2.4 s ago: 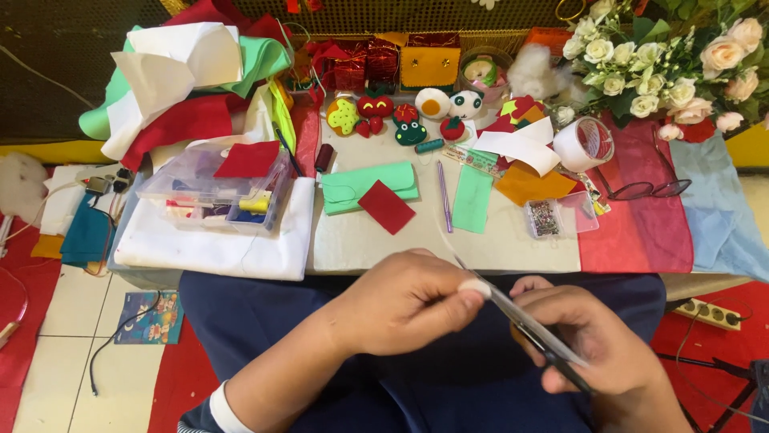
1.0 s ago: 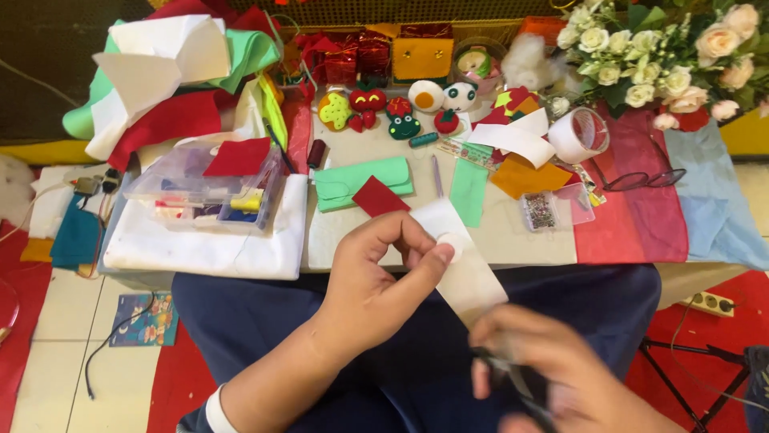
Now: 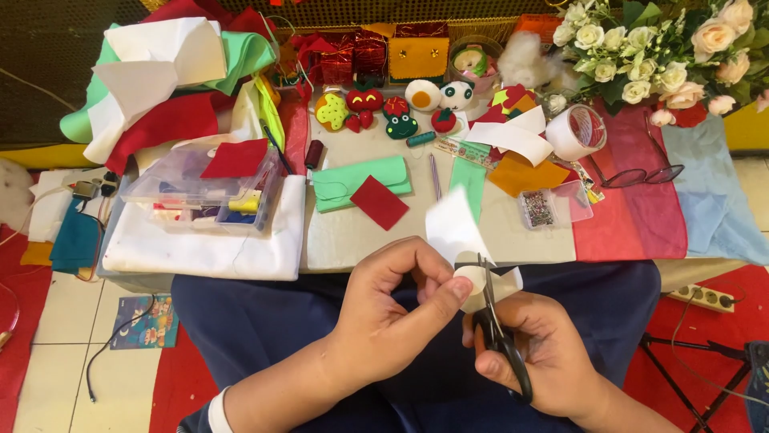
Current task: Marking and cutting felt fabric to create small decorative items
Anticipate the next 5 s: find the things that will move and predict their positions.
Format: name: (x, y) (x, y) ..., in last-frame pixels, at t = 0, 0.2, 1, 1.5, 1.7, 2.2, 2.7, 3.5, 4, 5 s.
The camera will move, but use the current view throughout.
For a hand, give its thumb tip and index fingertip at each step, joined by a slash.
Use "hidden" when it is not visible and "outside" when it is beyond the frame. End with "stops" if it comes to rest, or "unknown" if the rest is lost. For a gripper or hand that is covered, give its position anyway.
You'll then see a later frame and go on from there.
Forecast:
black-handled scissors: (494, 320) (494, 320) (495, 323) (497, 328) (497, 330) (505, 337) stops
white felt strip: (464, 245) (460, 241) (456, 243) (459, 247) (466, 253) (465, 259) (469, 269) (493, 320) stops
small white round template: (470, 279) (470, 279) (464, 282) (462, 288) (463, 291) (463, 300) (468, 307) stops
left hand: (460, 289)/(447, 296) (459, 289)/(444, 296) (453, 289)/(440, 296) (450, 297)/(440, 296) (449, 299)/(439, 300) (452, 310)/(444, 307) (455, 314)/(447, 310) (458, 316)/(451, 315) (456, 319)/(451, 319) (452, 319)/(445, 318)
right hand: (476, 364)/(484, 350) (477, 365)/(486, 349) (478, 370)/(481, 351) (477, 374)/(495, 368) (480, 379)/(499, 372) (494, 387)/(527, 380) (498, 390)/(523, 378) (498, 395)/(529, 380) (491, 393)/(533, 378) (493, 394)/(539, 378)

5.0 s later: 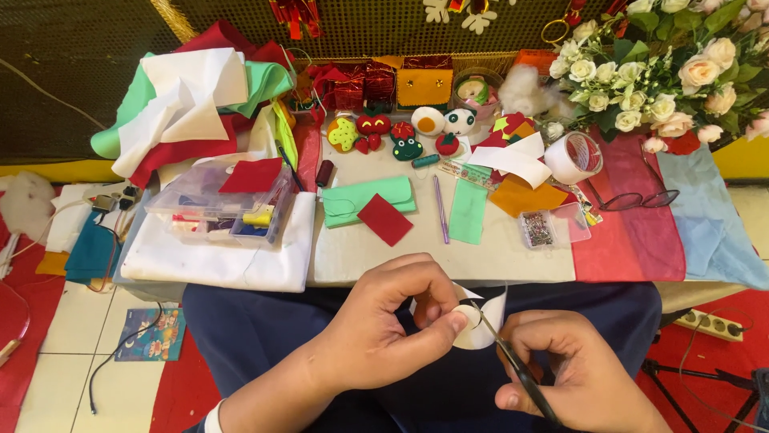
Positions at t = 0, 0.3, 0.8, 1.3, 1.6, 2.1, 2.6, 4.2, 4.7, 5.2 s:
black-handled scissors: (505, 350) (508, 350) (502, 328) (474, 238) (456, 223) (469, 193) (460, 193) (465, 169) (525, 204) (586, 239)
white felt strip: (485, 325) (478, 331) (466, 300) (390, 215) (405, 211) (429, 181) (420, 184) (435, 177) stops
small white round template: (466, 316) (465, 319) (453, 291) (404, 214) (398, 215) (382, 188) (385, 206) (377, 206) (371, 201) (385, 207)
small red felt rectangle: (384, 219) (384, 219) (384, 219) (384, 219) (384, 219) (384, 219) (384, 219) (381, 216) (383, 208) (387, 203)
left hand: (453, 323)/(446, 322) (454, 325)/(444, 324) (446, 294)/(437, 295) (401, 220)/(398, 219) (399, 215)/(392, 216) (384, 192)/(382, 191) (378, 210)/(375, 207) (374, 211)/(374, 210) (368, 207)/(367, 205) (384, 211)/(384, 214)
right hand: (492, 401)/(536, 387) (499, 402)/(547, 388) (493, 368)/(532, 362) (447, 260)/(468, 244) (426, 247)/(449, 215) (448, 210)/(473, 187) (444, 214)/(473, 179) (464, 184)/(476, 165) unknown

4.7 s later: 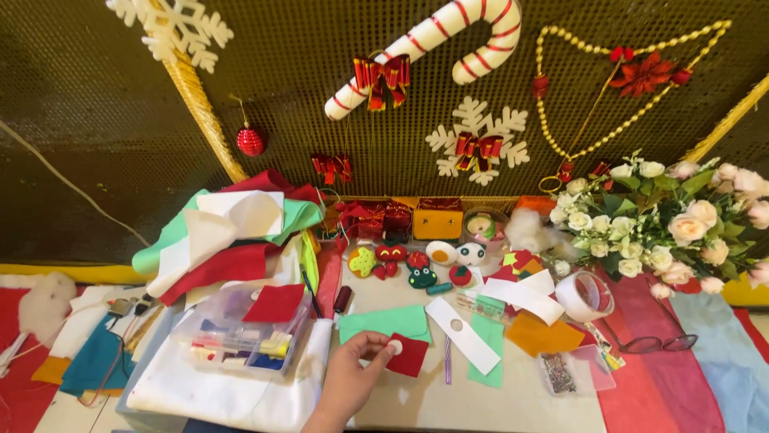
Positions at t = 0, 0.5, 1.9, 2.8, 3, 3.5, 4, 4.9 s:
black-handled scissors: (553, 356) (623, 401) (497, 371) (618, 398) (630, 415) outside outside outside
small white round template: (395, 346) (410, 355) (461, 381) (515, 384) (532, 397) outside outside outside
small red felt rectangle: (407, 355) (413, 352) (447, 387) (502, 416) (516, 427) outside outside outside
left hand: (392, 353)/(391, 350) (410, 361)/(409, 363) (454, 394)/(454, 382) (511, 409)/(517, 399) (521, 419)/(526, 408) outside outside outside

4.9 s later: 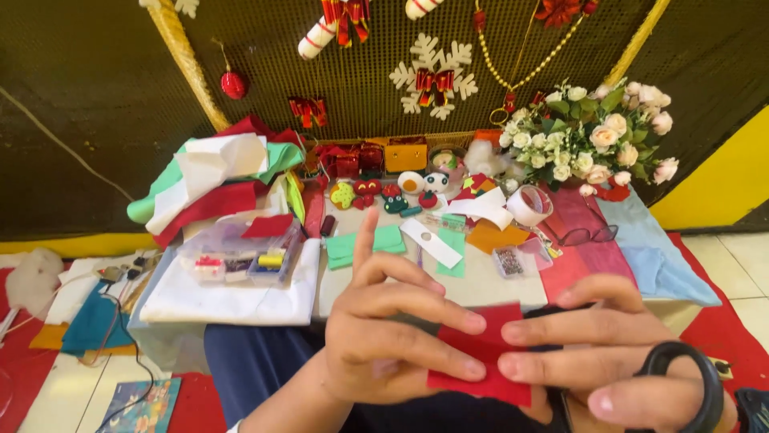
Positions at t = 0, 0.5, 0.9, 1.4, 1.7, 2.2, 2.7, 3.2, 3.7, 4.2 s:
black-handled scissors: (637, 403) (592, 383) (549, 367) (556, 258) (534, 262) (539, 269) (541, 269) (542, 272) (552, 272) (540, 274)
small white round template: (469, 284) (478, 322) (484, 288) (491, 255) (465, 263) (463, 264) (464, 269) (464, 265) (473, 260) (452, 261)
small red felt rectangle: (483, 355) (493, 328) (493, 309) (493, 284) (460, 278) (452, 285) (455, 296) (453, 294) (456, 280) (433, 271)
left hand: (475, 375)/(472, 370) (451, 329)/(427, 291) (474, 306)/(445, 268) (324, 251)/(312, 243) (410, 276)/(416, 236) (456, 273)/(452, 267) (457, 278)/(455, 270) (456, 279)/(444, 253) (477, 312)/(467, 283) (449, 287)/(459, 254)
right hand: (517, 398)/(607, 393) (508, 343)/(590, 336) (490, 318)/(572, 322) (508, 266)/(554, 230) (482, 277)/(530, 242) (478, 283)/(531, 243) (477, 285)/(524, 246) (480, 281)/(531, 247) (488, 276)/(539, 249) (488, 306)/(509, 253)

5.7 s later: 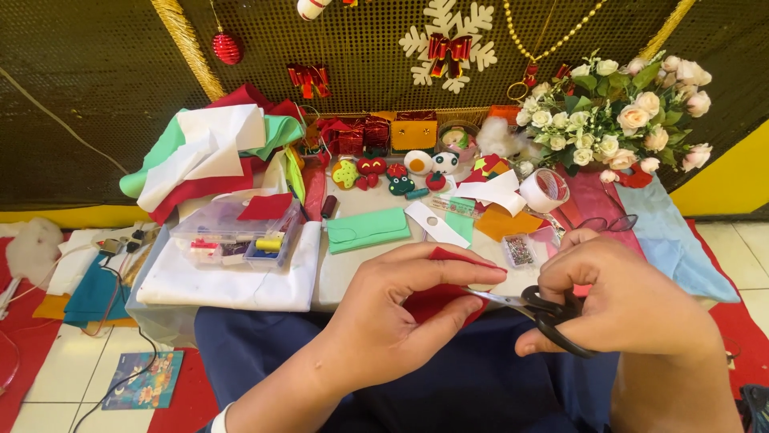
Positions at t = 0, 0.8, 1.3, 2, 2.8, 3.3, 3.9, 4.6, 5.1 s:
black-handled scissors: (531, 308) (557, 297) (534, 259) (523, 243) (568, 290) (538, 255) (541, 253) (543, 258) (519, 292)
small white round template: (479, 289) (466, 288) (459, 288) (451, 278) (486, 254) (462, 266) (459, 269) (457, 275) (444, 274)
small red felt rectangle: (445, 291) (440, 282) (431, 282) (427, 282) (461, 231) (438, 224) (442, 228) (444, 232) (432, 228)
left hand: (471, 308)/(497, 282) (459, 305)/(483, 278) (444, 310)/(469, 294) (421, 300)/(455, 276) (462, 308)/(465, 254) (451, 282)/(451, 237) (450, 291)/(460, 244) (450, 287)/(456, 248) (440, 285)/(443, 245)
right hand: (530, 355)/(574, 327) (543, 345)/(532, 281) (484, 307)/(511, 244) (467, 287)/(487, 233) (482, 271)/(538, 249) (468, 284)/(499, 233) (471, 284)/(505, 237) (471, 291)/(505, 242) (488, 341)/(477, 253)

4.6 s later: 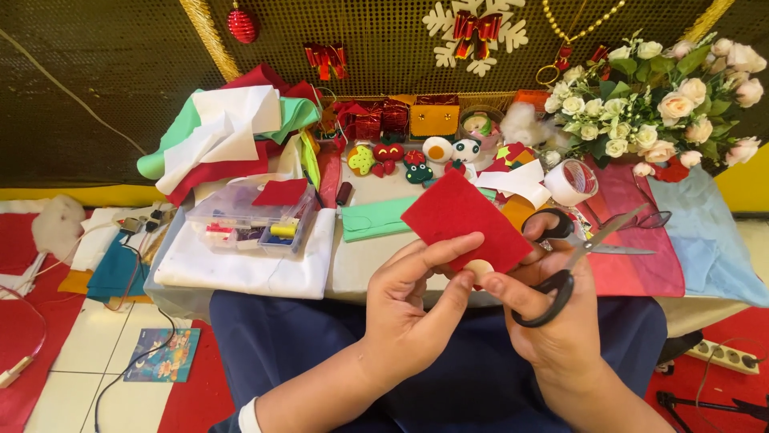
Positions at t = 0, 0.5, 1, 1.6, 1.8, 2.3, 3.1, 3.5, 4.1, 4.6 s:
black-handled scissors: (574, 255) (545, 291) (531, 329) (541, 327) (537, 323) (536, 321) (533, 318) (540, 313) (558, 252) (550, 235)
small white round template: (478, 271) (465, 270) (472, 279) (486, 288) (486, 288) (486, 288) (483, 287) (482, 288) (384, 198) (422, 211)
small red felt rectangle: (466, 224) (454, 220) (461, 226) (480, 231) (480, 230) (478, 230) (472, 228) (471, 223) (374, 180) hidden
left hand: (471, 283)/(479, 242) (461, 281)/(466, 239) (464, 290)/(474, 246) (476, 300)/(495, 255) (477, 300)/(495, 255) (476, 300)/(495, 255) (475, 301)/(493, 255) (473, 299)/(490, 242) (381, 206)/(379, 180) (415, 213)/(392, 156)
right hand: (492, 287)/(531, 236) (510, 341)/(499, 246) (512, 380)/(547, 349) (519, 371)/(549, 348) (516, 369)/(541, 343) (509, 365)/(559, 348) (510, 363)/(562, 342) (516, 357)/(563, 340) (537, 278)/(533, 274) (493, 267)/(516, 226)

